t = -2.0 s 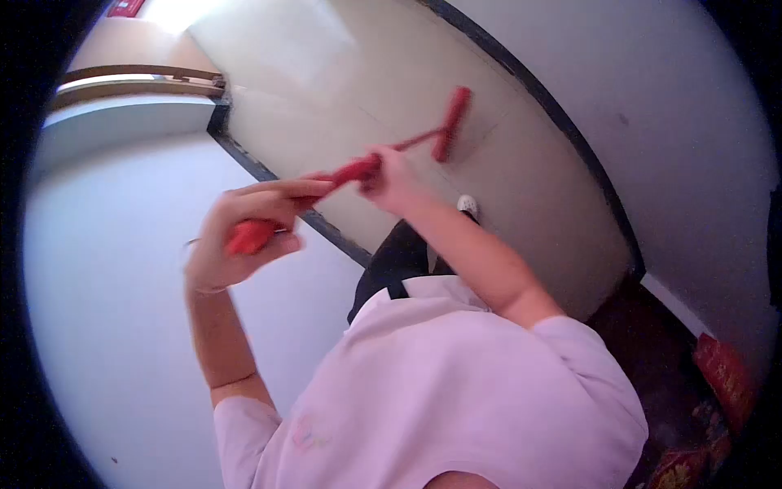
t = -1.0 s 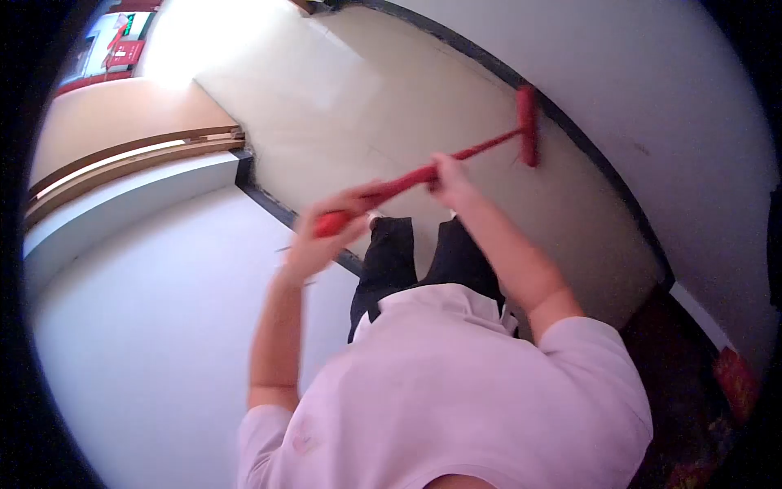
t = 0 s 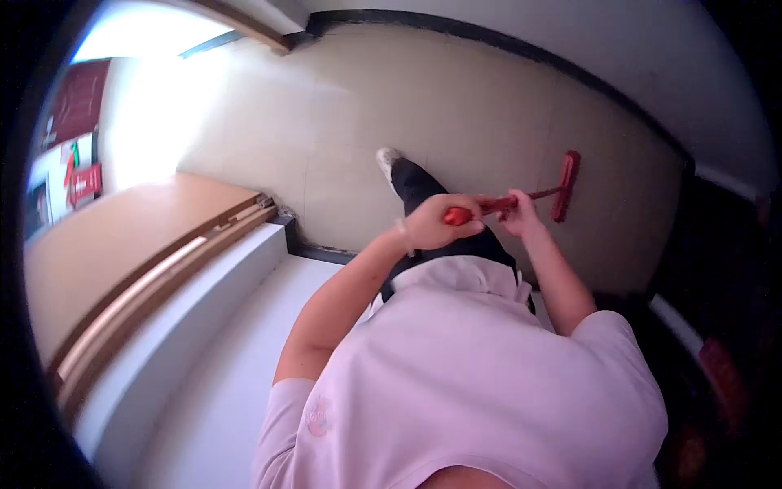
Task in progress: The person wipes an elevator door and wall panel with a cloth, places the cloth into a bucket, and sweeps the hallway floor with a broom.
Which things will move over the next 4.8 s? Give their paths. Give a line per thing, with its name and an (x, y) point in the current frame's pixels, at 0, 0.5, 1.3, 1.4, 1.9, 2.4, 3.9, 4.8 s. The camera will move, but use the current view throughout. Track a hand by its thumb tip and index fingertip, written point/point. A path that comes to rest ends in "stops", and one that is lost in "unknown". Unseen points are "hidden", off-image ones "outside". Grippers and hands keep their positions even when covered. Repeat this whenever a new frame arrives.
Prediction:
red broom: (507, 203) (384, 120) (286, 176) (235, 155) (220, 117) (235, 84) (188, 64) (270, 150)
left hand: (479, 227)/(475, 223) (271, 126)/(278, 112) (221, 186)/(225, 178) (163, 176)/(165, 165) (145, 154)/(146, 141) (149, 129)/(147, 126) (194, 159)/(194, 162) (416, 93)/(420, 94)
right hand: (508, 190)/(503, 195) (350, 119)/(343, 123) (308, 171)/(299, 171) (251, 145)/(242, 147) (245, 106)/(240, 111) (224, 104)/(218, 110) (196, 61)/(197, 56) (255, 120)/(255, 114)

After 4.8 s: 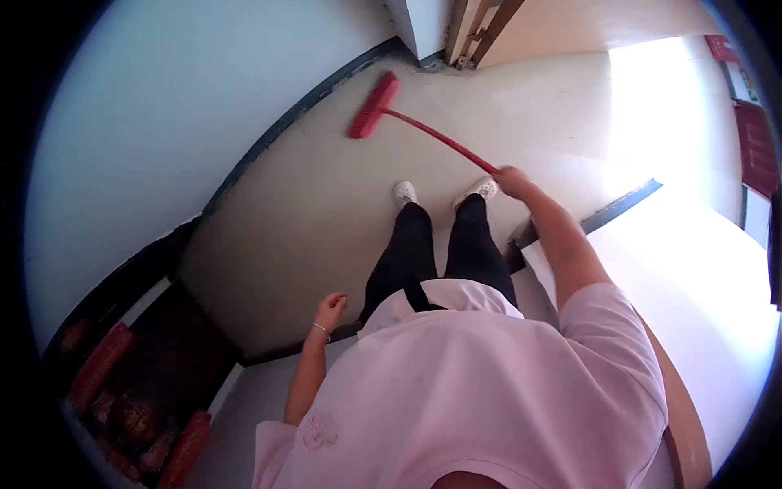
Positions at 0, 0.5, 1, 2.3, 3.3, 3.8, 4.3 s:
red broom: (462, 150) (592, 186) (560, 181) (669, 189) (657, 182) (719, 175) (712, 144)
left hand: (345, 298)/(346, 295) (349, 262)/(352, 259) (369, 272)/(368, 265) (670, 121)/(669, 119) (700, 190)/(700, 190) (760, 177)/(758, 169) (744, 151)/(745, 151)
right hand: (495, 179)/(502, 182) (628, 232)/(631, 229) (593, 198)/(592, 195) (663, 201)/(663, 207) (616, 176)/(622, 171) (704, 160)/(702, 155) (687, 130)/(686, 129)

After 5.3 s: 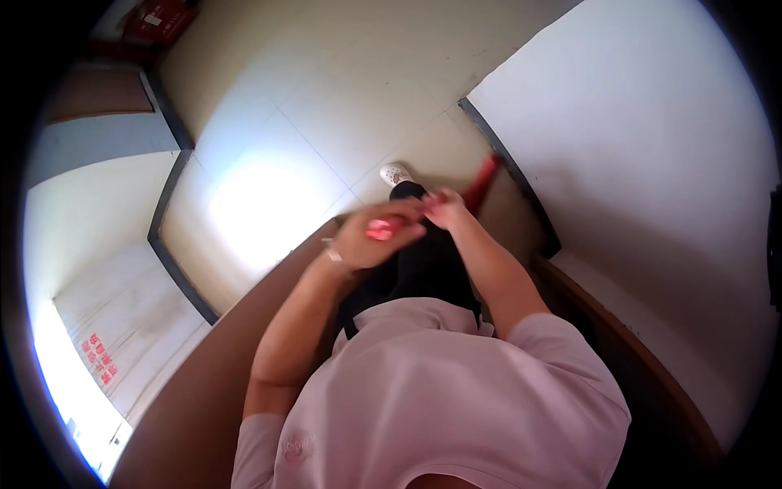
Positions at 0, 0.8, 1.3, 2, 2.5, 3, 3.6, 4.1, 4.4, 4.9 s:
red broom: (430, 203) (328, 96) (410, 98) (382, 21) (290, 61) (268, 46) (174, 163) (179, 117) (176, 96) (143, 259)
left hand: (420, 232)/(417, 226) (333, 101)/(320, 95) (379, 265)/(358, 255) (364, 211)/(356, 210) (322, 193)/(317, 193) (245, 237)/(245, 239) (181, 229)/(186, 230) (147, 206)/(151, 207) (156, 226)/(161, 227) (161, 283)/(166, 282)
right hand: (439, 190)/(440, 195) (327, 105)/(331, 106) (427, 109)/(430, 107) outside/(410, 1) (323, 28)/(323, 30) (293, 14)/(300, 9) (185, 141)/(188, 141) (185, 84)/(193, 77) (180, 58)/(187, 51) (138, 234)/(140, 230)

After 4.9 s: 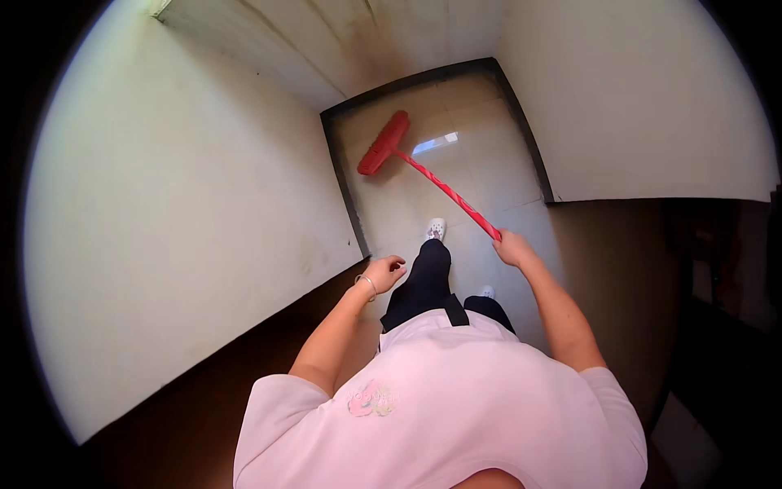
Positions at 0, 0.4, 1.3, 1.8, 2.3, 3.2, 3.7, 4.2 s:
red broom: (462, 203) (446, 150) (512, 159) (554, 374) (541, 396) (588, 396) (645, 305) (604, 406)
left hand: (403, 274)/(401, 266) (361, 268)/(359, 264) (382, 263)/(382, 261) (436, 267)/(433, 265) (495, 299)/(490, 292) (574, 273)/(571, 269) (597, 284)/(594, 279) (625, 310)/(624, 306)
right hand: (496, 246)/(500, 241) (472, 172)/(472, 171) (520, 188)/(517, 196) (548, 423)/(547, 422) (527, 424)/(527, 421) (561, 431)/(563, 429) (632, 325)/(630, 323) (586, 431)/(585, 429)

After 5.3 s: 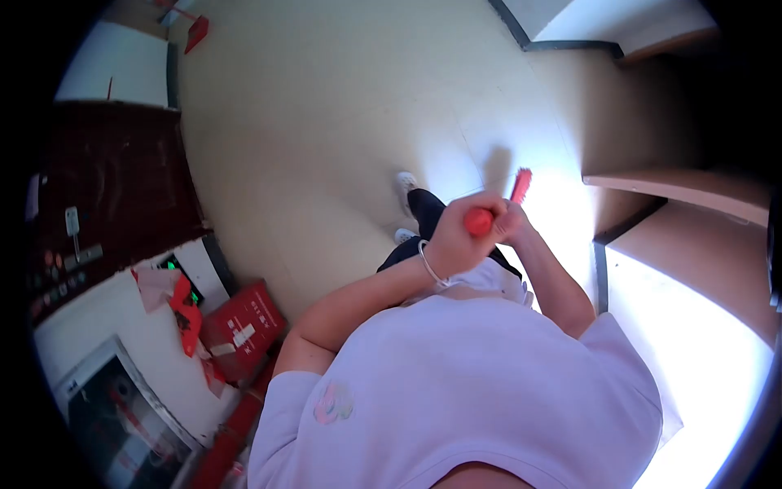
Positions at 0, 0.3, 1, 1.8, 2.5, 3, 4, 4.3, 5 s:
red broom: (501, 205) (442, 165) (355, 100) (246, 35) (417, 69) outside outside outside outside
left hand: (516, 218)/(502, 224) (425, 157)/(428, 154) (285, 86)/(282, 88) (195, 52)/(189, 44) (385, 27)/(384, 23) outside outside outside outside
right hand: (494, 198)/(491, 204) (445, 165)/(445, 167) (384, 119)/(381, 123) (265, 42)/(262, 45) (423, 95)/(422, 96) outside outside (490, 12)/(489, 12) outside

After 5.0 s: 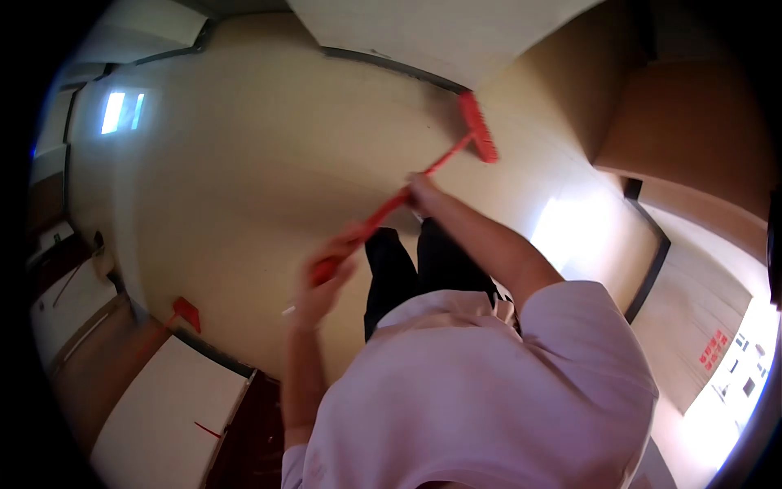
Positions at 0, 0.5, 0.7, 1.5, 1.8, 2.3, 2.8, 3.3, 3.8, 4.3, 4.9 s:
red broom: (404, 194) (236, 283) (252, 287) (227, 186) (227, 140) (165, 135) (129, 201) (172, 55) (112, 121) (131, 117) (105, 131)
left hand: (358, 262)/(357, 258) (224, 369)/(219, 374) (232, 370)/(226, 373) (178, 259)/(177, 259) (172, 180)/(169, 178) (114, 185)/(111, 190) (94, 230)/(93, 236) (128, 81)/(126, 84) (63, 153)/(64, 160) (93, 139)/(91, 143) (75, 151)/(73, 155)
right hand: (401, 178)/(396, 185) (249, 259)/(252, 266) (273, 257)/(274, 264) (264, 164)/(262, 168) (260, 139)/(258, 141) (195, 135)/(195, 138) (156, 201)/(157, 204) (201, 56)/(201, 60) (123, 149)/(123, 151) (159, 117)/(161, 121) (131, 130)/(132, 132)

